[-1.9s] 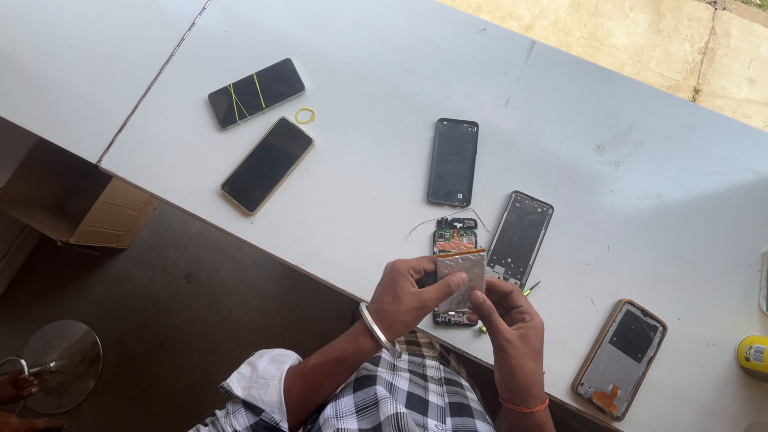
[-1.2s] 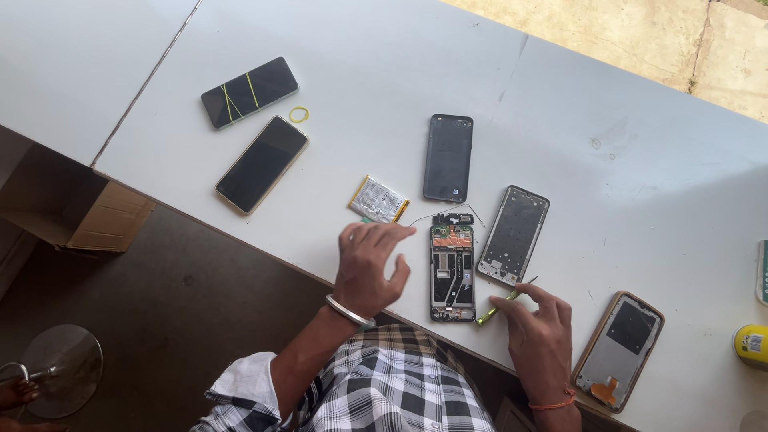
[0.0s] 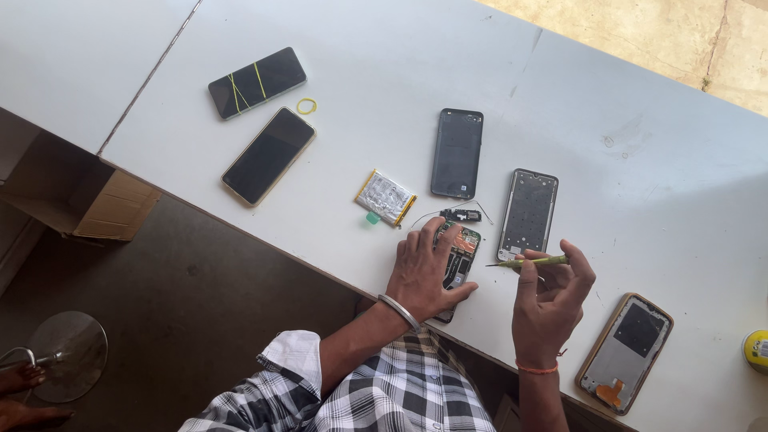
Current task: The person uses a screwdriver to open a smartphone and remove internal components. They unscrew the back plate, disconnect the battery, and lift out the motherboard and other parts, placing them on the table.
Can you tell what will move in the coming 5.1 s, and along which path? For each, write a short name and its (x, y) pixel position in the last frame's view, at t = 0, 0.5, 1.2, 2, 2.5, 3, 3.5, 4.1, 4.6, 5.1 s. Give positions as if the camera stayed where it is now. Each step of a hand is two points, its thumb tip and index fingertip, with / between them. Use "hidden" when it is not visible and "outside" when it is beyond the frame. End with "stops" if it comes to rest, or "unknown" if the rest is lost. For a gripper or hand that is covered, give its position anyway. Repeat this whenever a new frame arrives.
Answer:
yellow-green screwdriver: (532, 262) (510, 253) (514, 290) (513, 294) (527, 282) (532, 260) (522, 283) (522, 285) (540, 252) (527, 298)
left hand: (473, 288)/(455, 224) (465, 284)/(453, 225) (432, 318)/(427, 297) (448, 295)/(444, 288) (436, 307)/(433, 297) (452, 317)/(448, 270) (470, 267)/(479, 231) (470, 265)/(475, 232) (478, 298)/(460, 220) (443, 294)/(466, 245)
right hand: (529, 262)/(564, 243) (515, 257)/(541, 244) (523, 293)/(555, 281) (517, 295)/(545, 286) (534, 284)/(561, 274) (543, 262)/(578, 250) (540, 280)/(567, 262) (531, 282)/(558, 268) (552, 258)/(578, 248) (527, 304)/(531, 288)

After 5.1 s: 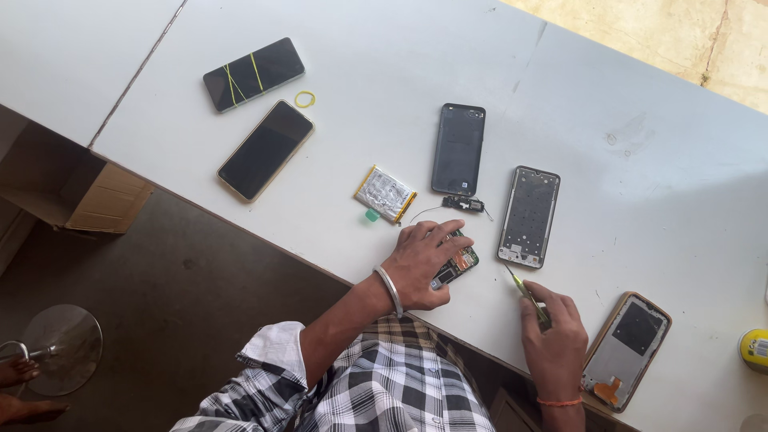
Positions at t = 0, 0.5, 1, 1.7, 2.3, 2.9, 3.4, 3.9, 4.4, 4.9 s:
yellow-green screwdriver: (528, 298) (503, 258) (491, 258) (492, 261) (505, 278) hidden hidden hidden hidden hidden
left hand: (441, 290)/(465, 241) (460, 282)/(458, 239) (463, 284)/(462, 222) (464, 284)/(460, 216) (470, 281)/(452, 204) (445, 275)/(443, 259) (454, 266)/(449, 260) (452, 265)/(445, 264) (450, 269)/(440, 259) (456, 266)/(447, 264)
right hand: (525, 301)/(529, 284) (495, 259)/(497, 250) (486, 263)/(492, 254) (487, 261)/(492, 251) (503, 276)/(512, 266) (460, 273)/(483, 250) (460, 271)/(481, 250) (465, 270)/(480, 249) (468, 266)/(477, 254) (467, 263)/(478, 255)

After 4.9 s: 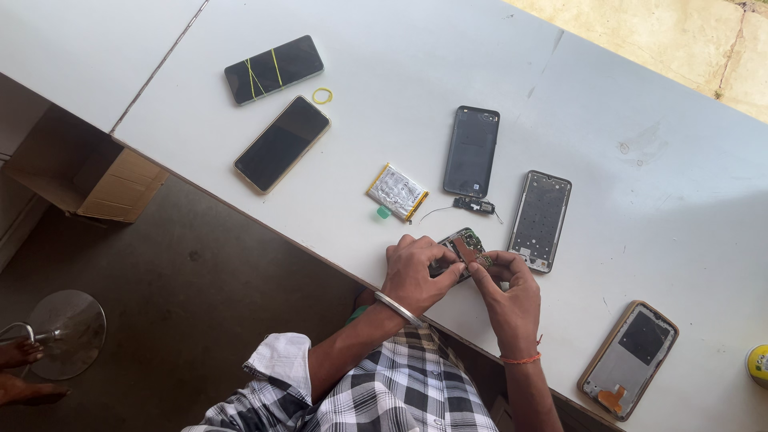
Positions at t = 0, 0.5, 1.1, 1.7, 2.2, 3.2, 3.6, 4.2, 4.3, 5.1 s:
green motherboard with copper shield: (469, 251) (467, 252) (486, 245) (498, 245) (497, 271) (483, 283) (485, 268) (488, 263) (487, 259) (411, 198)
left hand: (462, 269)/(454, 266) (460, 269)/(449, 271) (461, 272)/(458, 266) (462, 288)/(457, 246) (473, 271)/(475, 264) (466, 265)/(473, 265) (465, 255)/(469, 254) (468, 251)/(474, 245) (467, 257)/(472, 248) (426, 263)/(427, 238)
right hand: (474, 266)/(484, 259) (470, 266)/(480, 259) (487, 260)/(499, 252) (502, 265)/(509, 253) (501, 283)/(508, 300) (498, 296)/(494, 284) (502, 277)/(503, 269) (506, 274)/(507, 263) (503, 273)/(506, 260) (481, 286)/(490, 269)

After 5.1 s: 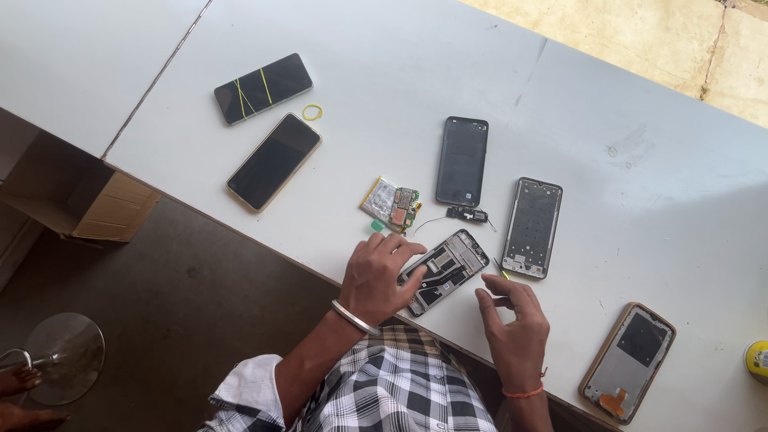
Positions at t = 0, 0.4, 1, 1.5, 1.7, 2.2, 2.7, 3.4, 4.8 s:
yellow-green screwdriver: (504, 276) (504, 276) (504, 276) (504, 276) (504, 276) (504, 276) (518, 296) (515, 285) hidden
opened smartphone chassis with flex cables: (442, 272) (445, 265) (447, 263) (448, 261) (455, 265) (460, 267) (458, 270) (452, 263) (462, 266)
left hand: (423, 272)/(424, 247) (428, 319)/(423, 255) (434, 316)/(420, 250) (441, 316)/(421, 251) (440, 311)/(432, 275) (435, 297)/(432, 287) (466, 318)/(446, 264) (427, 241)/(479, 234) (481, 294)/(452, 230)
right hand: (479, 293)/(487, 276) (461, 272)/(464, 268) (459, 274)/(467, 265) (446, 272)/(449, 263) (462, 269)/(469, 256) (458, 268)/(481, 255) (512, 306)/(528, 299) (513, 299)/(523, 299) (483, 267)/(495, 251)

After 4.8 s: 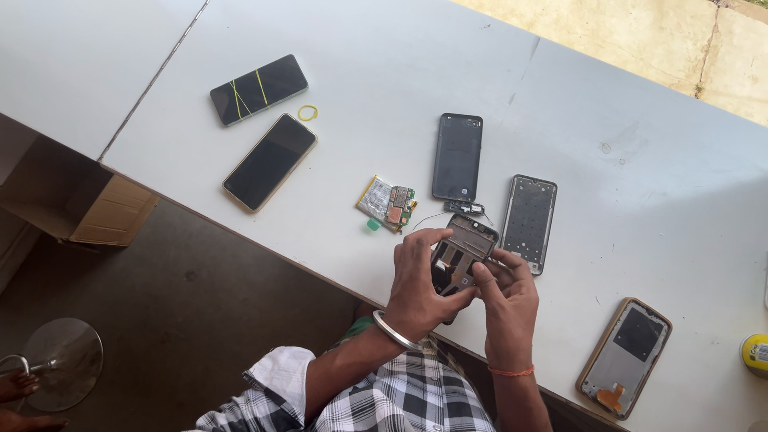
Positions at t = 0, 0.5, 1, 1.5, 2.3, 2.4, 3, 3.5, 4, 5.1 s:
left hand: (478, 292)/(448, 228) (446, 266)/(431, 221) (449, 276)/(447, 247) (460, 276)/(444, 252) (454, 259)/(457, 234) (459, 259)/(461, 238) (458, 259)/(458, 250) (454, 260)/(457, 254) (453, 265)/(453, 255) (449, 254)/(452, 238)
right hand: (480, 265)/(492, 250) (485, 274)/(488, 261) (509, 290)/(521, 284) (511, 288)/(523, 284) (450, 293)/(458, 274) (450, 293)/(459, 278) (450, 294)/(460, 271) (450, 294)/(461, 263) (455, 300)/(460, 271) (455, 298)/(465, 273)

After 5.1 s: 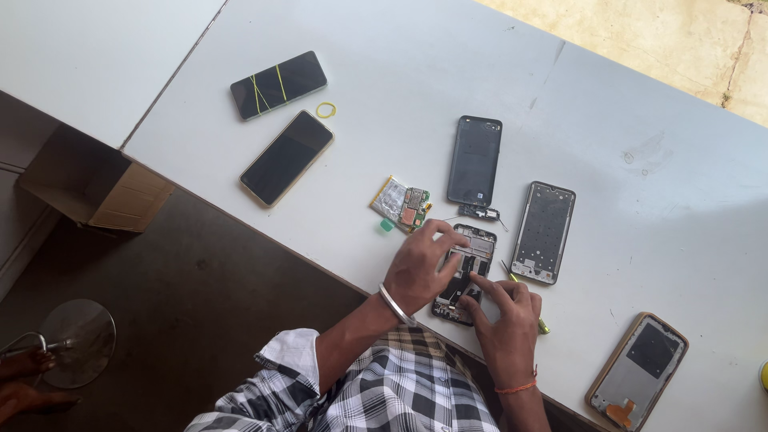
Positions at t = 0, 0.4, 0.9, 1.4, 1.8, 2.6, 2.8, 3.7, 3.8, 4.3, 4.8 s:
green motherboard with copper shield: (414, 209) (416, 205) (457, 231) (492, 264) (497, 277) (500, 283) stops
left hand: (461, 257)/(465, 242) (420, 221)/(402, 181) (436, 235)/(436, 230) (465, 255)/(474, 255) (473, 276)/(477, 270) (474, 275)/(480, 273) (475, 275)/(480, 272) (475, 262)/(489, 279) (482, 273)/(492, 279) (483, 291)/(488, 274) (480, 284)/(487, 275)
right hand: (464, 302)/(476, 277) (463, 301)/(475, 275) (460, 299)/(465, 288) (497, 273)/(496, 266) (503, 285)/(503, 283) (503, 291)/(503, 287) (506, 292)/(504, 287) (499, 306)/(514, 307) (501, 303)/(511, 304) (494, 303)/(509, 300) (498, 299)/(513, 297)

